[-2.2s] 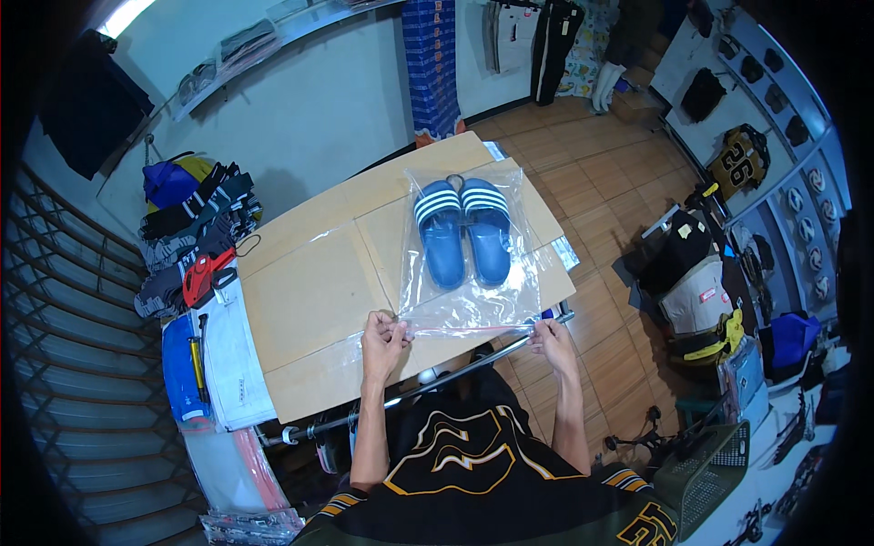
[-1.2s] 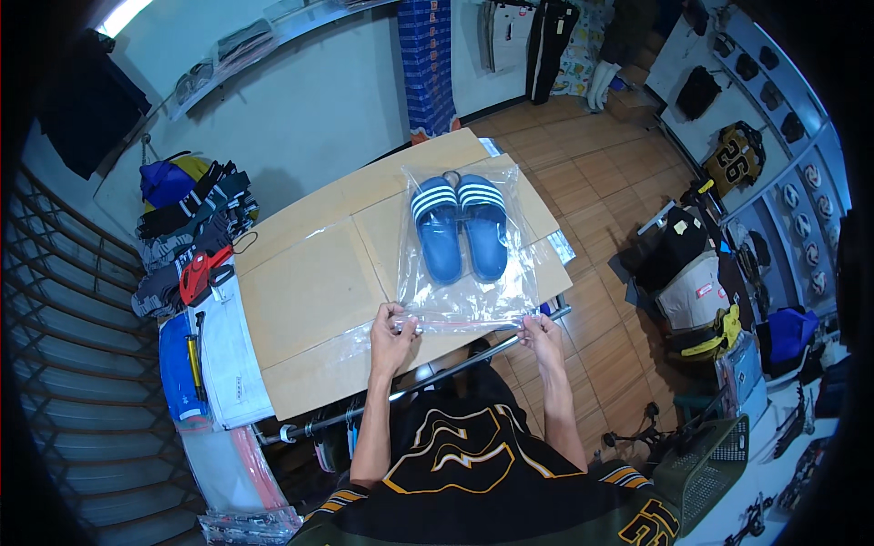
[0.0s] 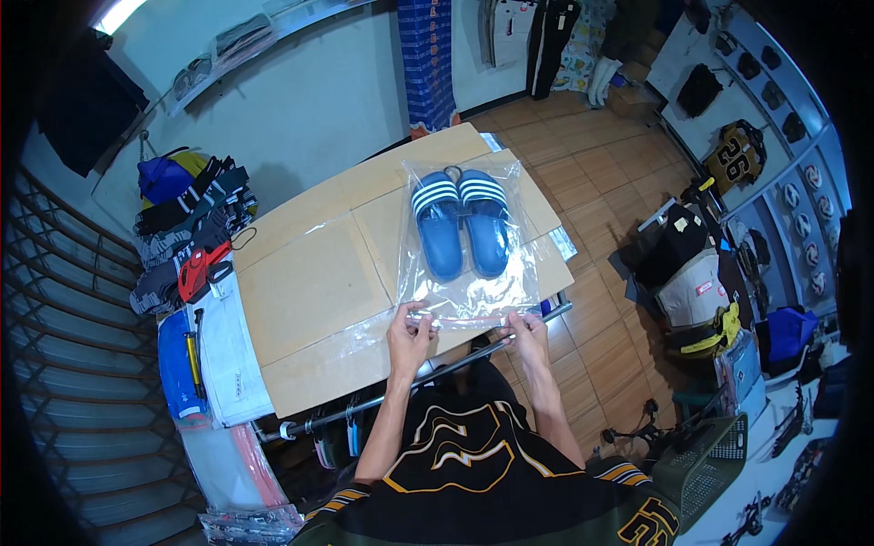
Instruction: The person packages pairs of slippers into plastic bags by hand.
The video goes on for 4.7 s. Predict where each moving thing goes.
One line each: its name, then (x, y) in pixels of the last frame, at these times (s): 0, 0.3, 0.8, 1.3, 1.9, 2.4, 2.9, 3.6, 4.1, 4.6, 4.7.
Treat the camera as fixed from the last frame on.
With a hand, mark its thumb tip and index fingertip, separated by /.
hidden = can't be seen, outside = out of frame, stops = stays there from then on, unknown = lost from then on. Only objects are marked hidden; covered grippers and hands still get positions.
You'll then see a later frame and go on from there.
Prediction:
bagged blue slippers with white stripes: (463, 235) (461, 234) (461, 235) (462, 234) (462, 234) (461, 234) (460, 233) (465, 233) (609, 257) (667, 258) (665, 247)
left hand: (428, 316)/(422, 306) (429, 314)/(425, 305) (436, 313)/(427, 305) (440, 312)/(430, 304) (447, 313)/(438, 305) (451, 314)/(441, 305) (416, 308)/(389, 291) (441, 268)/(423, 256) (580, 286)/(575, 272) (644, 273)/(638, 260) (643, 263)/(639, 250)
right hand: (512, 311)/(507, 317) (508, 310)/(502, 317) (503, 311)/(498, 317) (498, 310)/(492, 317) (490, 311)/(484, 316) (483, 312)/(479, 317) (512, 300)/(511, 302) (501, 259)/(509, 251) (628, 299)/(628, 291) (676, 298)/(676, 291) (677, 286)/(676, 280)

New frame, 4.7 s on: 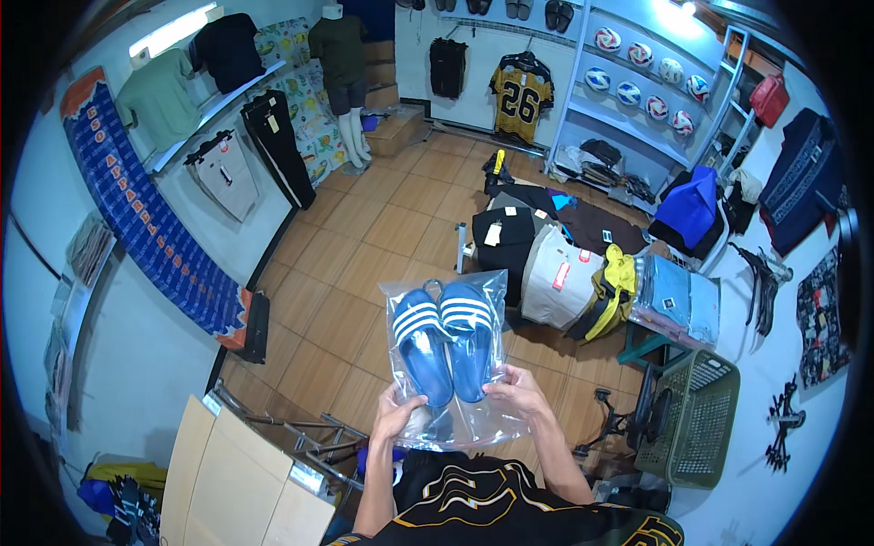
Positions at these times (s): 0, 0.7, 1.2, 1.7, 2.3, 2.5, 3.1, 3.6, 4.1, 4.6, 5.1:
bagged blue slippers with white stripes: (445, 352) (345, 255) (249, 269) (192, 312) (135, 346) (118, 360) (85, 387) (60, 375) (56, 373) (52, 383) (53, 415)
bagged gray slippers: (52, 411) (52, 411) (52, 411) (52, 411) (52, 411) (52, 411) (52, 411) (52, 411) (64, 421) (63, 435) hidden
left hand: (425, 398)/(417, 380) (339, 297)/(330, 285) (255, 298)/(247, 298) (208, 330)/(203, 332) (146, 358)/(144, 363) (127, 372)/(128, 379) (94, 439)/(100, 436) (66, 438)/(66, 443) (59, 432)/(58, 440) (59, 450)/(63, 456) unknown
right hand: (485, 388)/(487, 370) (383, 271)/(383, 263) (282, 263)/(276, 258) (213, 290)/(205, 293) (152, 324)/(145, 332) (131, 335)/(125, 345) (95, 359)/(89, 368) (70, 357)/(65, 360) (63, 360)/(62, 359) (57, 374)/(57, 372) (55, 411)/(55, 410)

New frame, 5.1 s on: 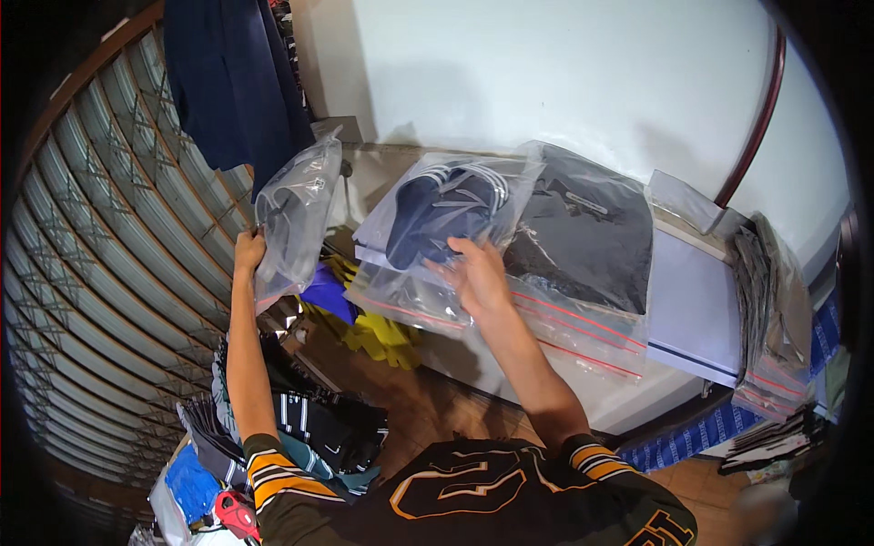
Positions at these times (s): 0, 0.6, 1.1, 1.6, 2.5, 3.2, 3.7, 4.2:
bagged blue slippers with white stripes: (444, 222) (431, 238) stops
bagged gray slippers: (294, 218) (350, 223) (426, 148) (437, 143) (440, 190) (456, 187) (462, 190) (463, 189)
left hand: (272, 220)/(272, 223) (310, 208)/(308, 217) (362, 150)/(360, 143) (342, 148)/(364, 131) (379, 181)/(387, 188) (396, 175)/(395, 180) (460, 177)/(450, 153) (455, 172)/(423, 146)
right hand: (459, 241)/(460, 227) (426, 232)/(478, 199) (479, 201)/(494, 163) (532, 147)/(516, 123) (467, 202)/(486, 189) (453, 241)/(495, 196) (456, 291)/(470, 250) (469, 310)/(476, 276)

